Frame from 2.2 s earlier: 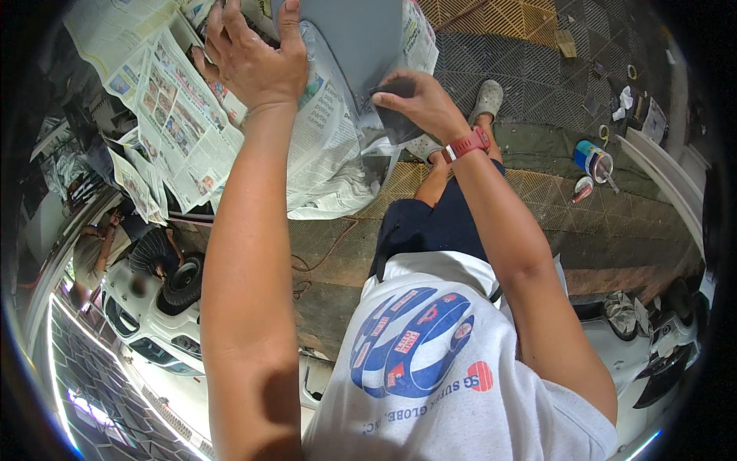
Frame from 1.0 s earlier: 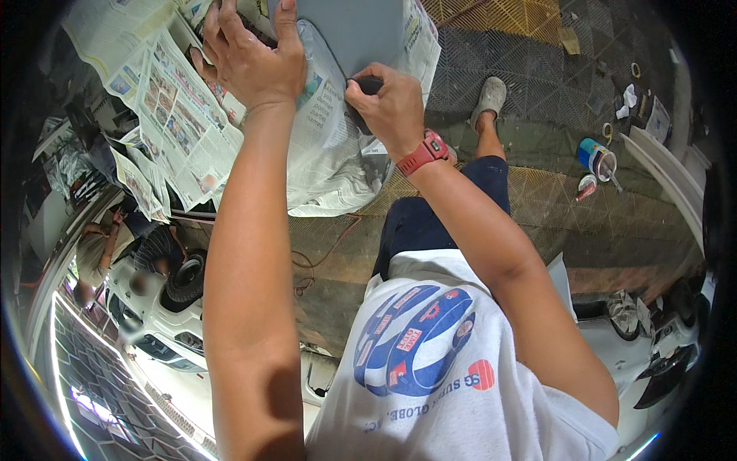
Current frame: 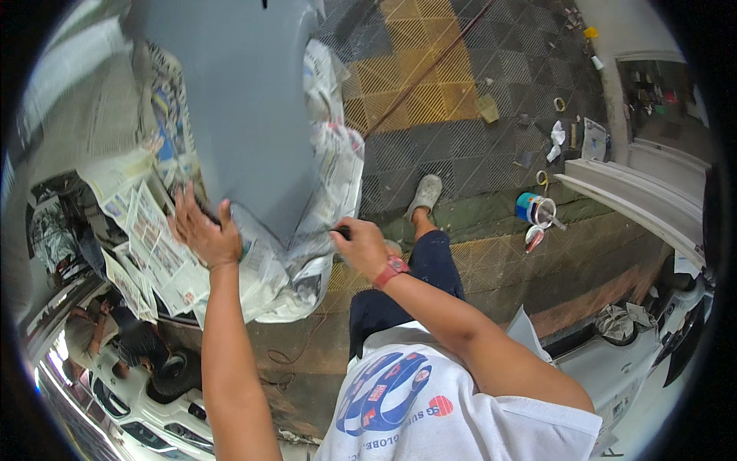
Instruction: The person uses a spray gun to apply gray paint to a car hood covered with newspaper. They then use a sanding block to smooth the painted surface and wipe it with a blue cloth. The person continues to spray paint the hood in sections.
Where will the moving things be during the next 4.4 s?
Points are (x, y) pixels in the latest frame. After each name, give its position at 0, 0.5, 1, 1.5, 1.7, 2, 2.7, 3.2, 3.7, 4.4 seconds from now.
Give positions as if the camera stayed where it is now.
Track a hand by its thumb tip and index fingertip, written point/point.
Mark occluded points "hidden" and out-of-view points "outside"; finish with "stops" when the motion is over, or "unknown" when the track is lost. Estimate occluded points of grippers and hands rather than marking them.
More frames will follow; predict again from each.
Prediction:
dark sandpaper sheet: (341, 235) (544, 239) (532, 209) (567, 129) (569, 115) (590, 34) hidden outside hidden hidden
left hand: (228, 198)/(189, 181) (230, 202)/(182, 183) (364, 194)/(341, 183) outside outside outside outside outside outside outside
right hand: (335, 233)/(340, 228) (546, 227)/(546, 229) (543, 201)/(546, 196) (575, 128)/(575, 125) (578, 115)/(577, 114) (595, 33)/(595, 35) unknown

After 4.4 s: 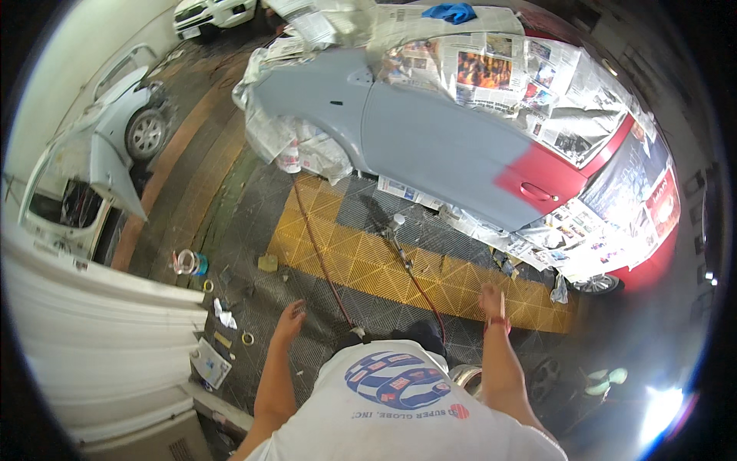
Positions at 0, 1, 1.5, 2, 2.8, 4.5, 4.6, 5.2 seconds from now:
blue cloth: (449, 13) (456, 18) (292, 114) (280, 81) (270, 115) (268, 112) (267, 110) (293, 98)
left hand: (305, 315)/(303, 303) (270, 160)/(267, 161) (306, 103)/(303, 96) (274, 83)/(272, 73) (262, 116)/(265, 108) (264, 105)/(262, 103) (264, 105)/(263, 103) (281, 100)/(286, 95)
right hand: (484, 287)/(482, 290) (467, 2)/(473, 1) (308, 74)/(305, 69) (333, 112)/(339, 108) (349, 153)/(358, 153) (349, 145)/(358, 145) (350, 145)/(358, 145) (350, 151)/(358, 150)

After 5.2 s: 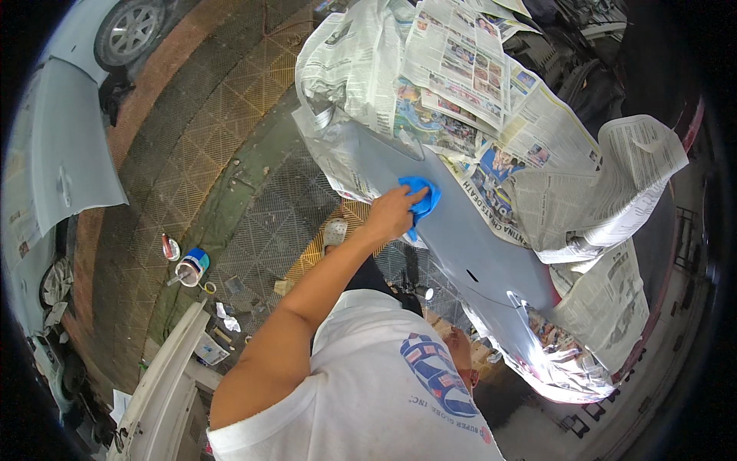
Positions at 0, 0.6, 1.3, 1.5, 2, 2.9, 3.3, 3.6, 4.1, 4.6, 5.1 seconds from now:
blue cloth: (421, 198) (366, 233) (617, 317) hidden hidden hidden hidden (620, 337) stops
spray gun with white-lidded cup: (421, 293) (421, 293) (421, 293) (421, 293) (421, 293) (370, 325) (336, 344) (312, 353) (321, 300) (373, 270) (443, 223)
red air hose: hidden (389, 388) (389, 388) (389, 388) (389, 388) (429, 375) (439, 381) (431, 375) (424, 407) (417, 385) (408, 354)
left hand: (406, 212)/(416, 193) (382, 230)/(383, 233) (453, 305)/(446, 292) (393, 333)/(391, 314) (352, 334)/(361, 315) (341, 338)/(346, 324) (317, 315)/(316, 306) (282, 291)/(288, 286) (270, 263)/(284, 254) (328, 239)/(332, 229) (407, 189)/(408, 159)
right hand: (444, 339)/(451, 328) (423, 355)/(431, 349) (615, 391)/(614, 384) (541, 386)/(550, 386) (385, 324)/(393, 328) (386, 351)/(390, 341) (371, 389)/(374, 375) (327, 390)/(322, 375) (319, 358)/(318, 332) (371, 330)/(372, 302) (423, 252)/(442, 225)

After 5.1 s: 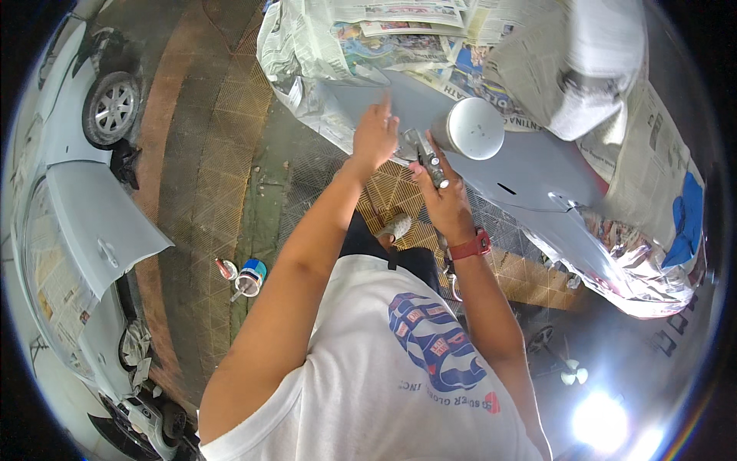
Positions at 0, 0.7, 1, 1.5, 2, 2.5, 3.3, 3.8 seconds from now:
spray gun with white-lidded cup: (453, 142) (415, 116) (401, 115) (409, 149) (441, 187) (430, 197) (427, 190) (436, 169)
red air hose: (456, 290) (403, 266) hidden hidden hidden hidden hidden hidden
left hand: (396, 120)/(385, 92) (364, 123)/(369, 114) (341, 120)/(360, 96) (342, 118)/(324, 89) (399, 154)/(411, 121) (371, 125)/(344, 98) (360, 109)/(330, 94) (386, 134)/(383, 96)
right hand: (419, 169)/(430, 135) (367, 119)/(385, 94) (350, 118)/(369, 93) (358, 146)/(373, 117) (382, 178)/(398, 155) (378, 188)/(396, 165) (375, 183)/(390, 159) (375, 162)/(393, 137)

